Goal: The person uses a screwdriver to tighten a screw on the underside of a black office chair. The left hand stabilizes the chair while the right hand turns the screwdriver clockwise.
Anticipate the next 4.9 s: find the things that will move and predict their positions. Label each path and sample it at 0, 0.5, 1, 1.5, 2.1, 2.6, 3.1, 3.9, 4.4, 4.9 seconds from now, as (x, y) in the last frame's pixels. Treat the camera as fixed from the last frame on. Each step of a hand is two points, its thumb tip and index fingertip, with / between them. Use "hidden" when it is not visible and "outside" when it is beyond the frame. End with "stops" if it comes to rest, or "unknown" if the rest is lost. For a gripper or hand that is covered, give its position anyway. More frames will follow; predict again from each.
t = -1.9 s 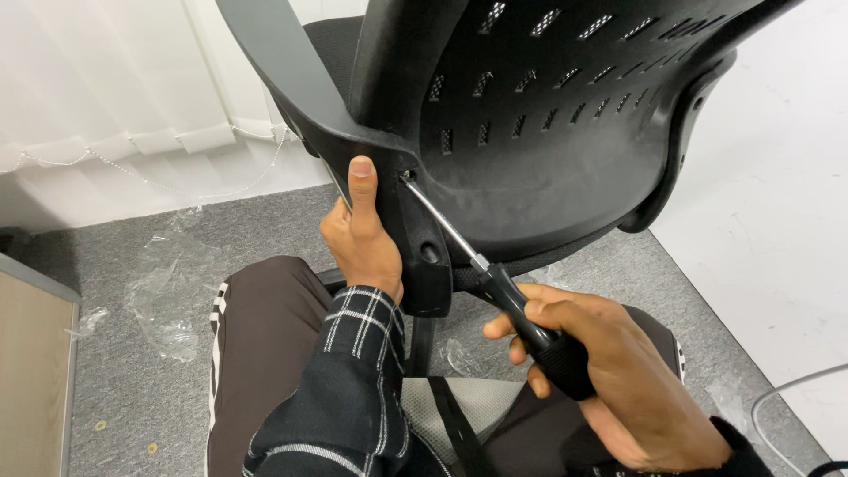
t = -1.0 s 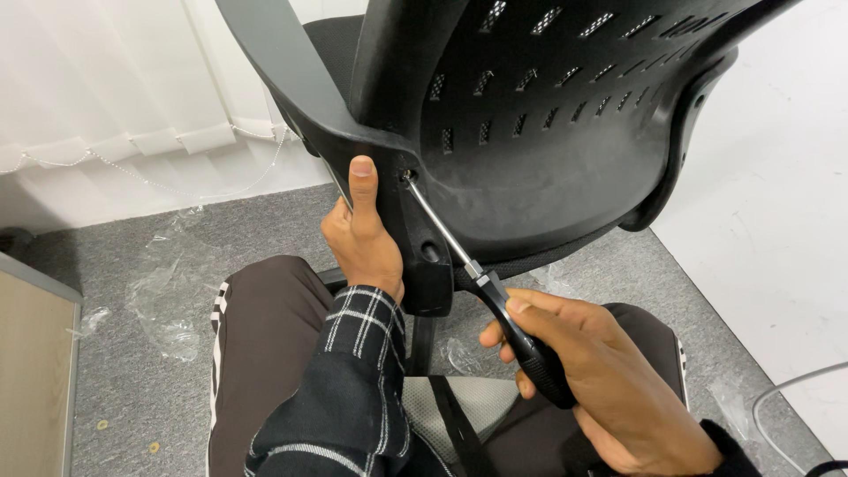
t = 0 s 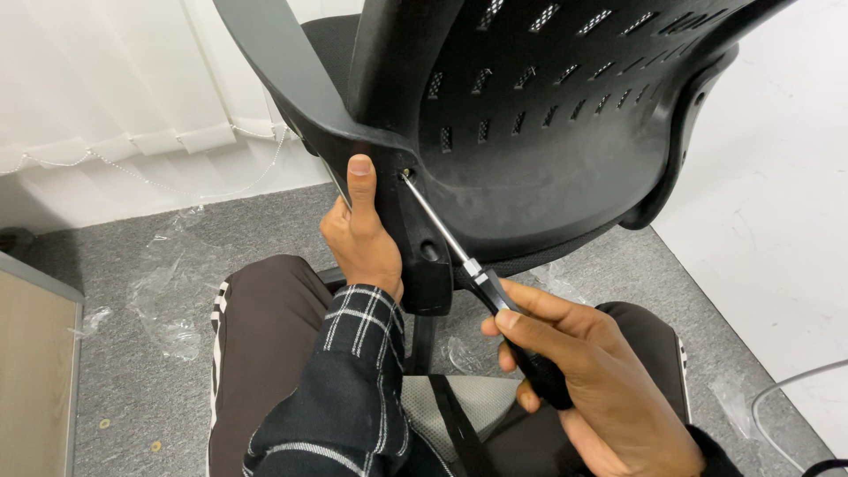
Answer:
black-handled screwdriver: (497, 299) (505, 298) (506, 293) (515, 286) (515, 286) (520, 279) (528, 265) (521, 281) (513, 286) (509, 288)
right hand: (509, 317)/(493, 291) (533, 302)/(506, 299) (520, 310)/(507, 284) (525, 312)/(519, 278) (545, 304)/(516, 283) (569, 271)/(531, 307) (563, 283)/(549, 260) (562, 297)/(529, 281) (540, 298)/(512, 285) (539, 302)/(507, 279)

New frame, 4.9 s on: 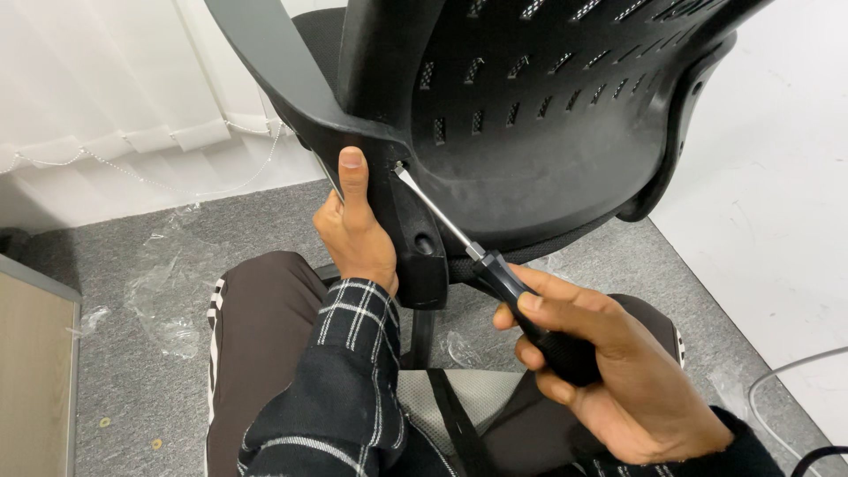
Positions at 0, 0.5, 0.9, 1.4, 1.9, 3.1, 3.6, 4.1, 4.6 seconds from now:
right hand: (535, 296)/(503, 274) (538, 292)/(494, 278) (513, 319)/(506, 273) (540, 307)/(516, 268) (554, 291)/(505, 273) (505, 331)/(507, 276) (520, 312)/(505, 283) (547, 302)/(501, 281) (518, 303)/(503, 271)

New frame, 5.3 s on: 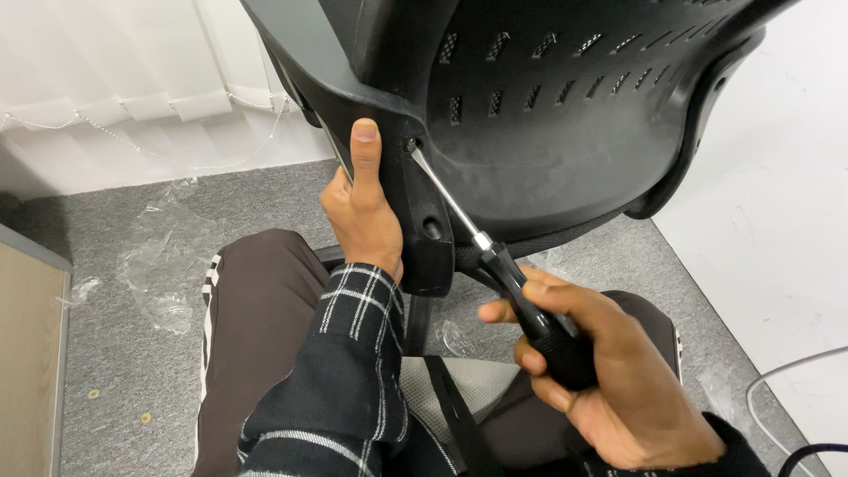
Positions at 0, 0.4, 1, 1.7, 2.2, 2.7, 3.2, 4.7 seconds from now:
right hand: (543, 288)/(510, 275) (546, 300)/(514, 266) (550, 295)/(508, 284) (564, 290)/(520, 283) (533, 284)/(497, 293) (516, 312)/(511, 263) (534, 308)/(515, 271) (549, 294)/(516, 270)

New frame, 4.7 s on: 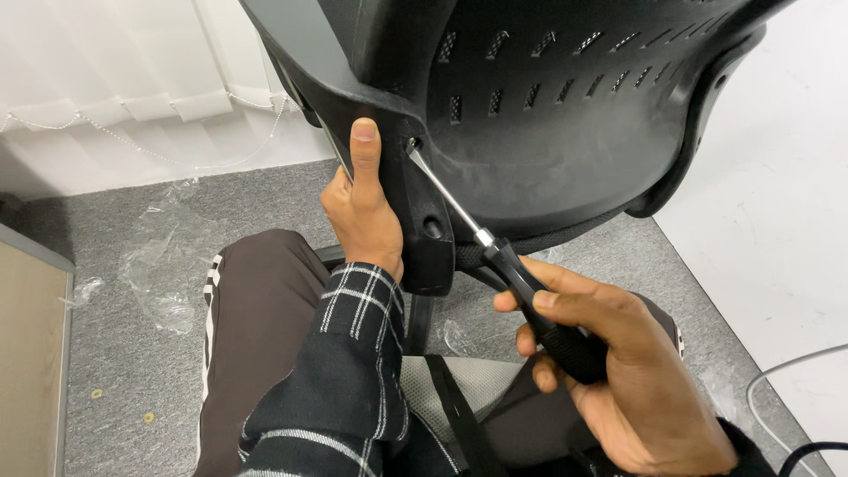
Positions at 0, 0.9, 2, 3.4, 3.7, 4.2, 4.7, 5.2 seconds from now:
left hand: (361, 130)/(369, 191) (361, 131)/(384, 183) (361, 127)/(375, 189) (363, 127)/(378, 185) (362, 128)/(377, 186) (361, 126)/(386, 177) (362, 127)/(372, 188) (365, 127)/(380, 184)
right hand: (548, 292)/(516, 269) (527, 305)/(519, 254) (569, 288)/(515, 269) (556, 290)/(507, 284) (536, 302)/(517, 267) (546, 300)/(512, 273) (580, 275)/(520, 265) (539, 303)/(521, 258)

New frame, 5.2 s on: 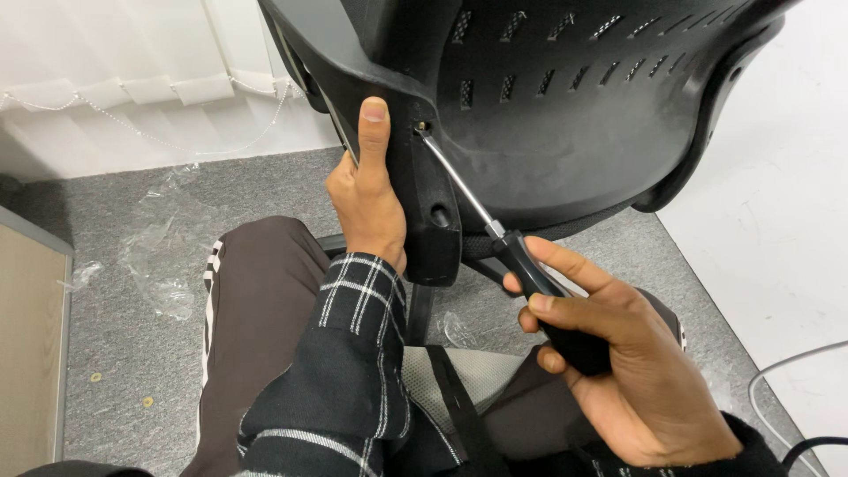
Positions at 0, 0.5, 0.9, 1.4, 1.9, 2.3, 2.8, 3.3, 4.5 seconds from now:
left hand: (371, 111)/(385, 172) (371, 100)/(405, 138) (364, 97)/(404, 125) (361, 79)/(363, 105) (363, 64)/(402, 96) (368, 65)/(408, 99) (367, 65)/(354, 90) (362, 53)/(369, 115) (362, 58)/(367, 115)
right hand: (548, 297)/(530, 250) (562, 291)/(535, 252) (583, 268)/(535, 247) (573, 280)/(538, 244) (580, 277)/(527, 242) (573, 270)/(519, 242) (551, 279)/(520, 247) (560, 270)/(510, 263) (553, 274)/(525, 252)

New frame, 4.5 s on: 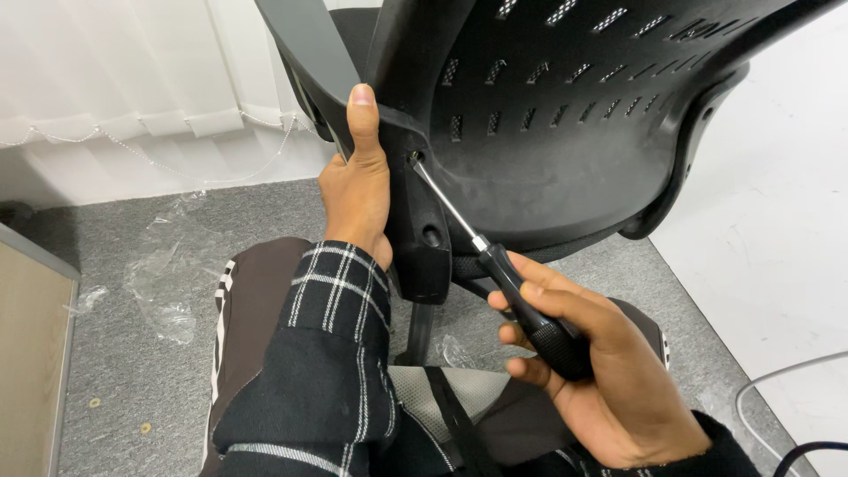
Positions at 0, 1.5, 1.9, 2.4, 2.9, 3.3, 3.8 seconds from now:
black-handled screwdriver: (504, 273) (502, 275) (501, 273) (500, 275) (499, 276) (503, 271) (522, 255)
left hand: (365, 96)/(369, 144) (354, 109)/(375, 134) (353, 111)/(374, 135) (348, 102)/(385, 137) (356, 111)/(379, 140) (355, 113)/(378, 138) (350, 116)/(366, 140)
right hand: (541, 291)/(516, 271) (534, 296)/(508, 263) (548, 292)/(517, 263) (542, 275)/(489, 278) (515, 300)/(500, 274) (554, 289)/(515, 273) (560, 258)/(532, 245)

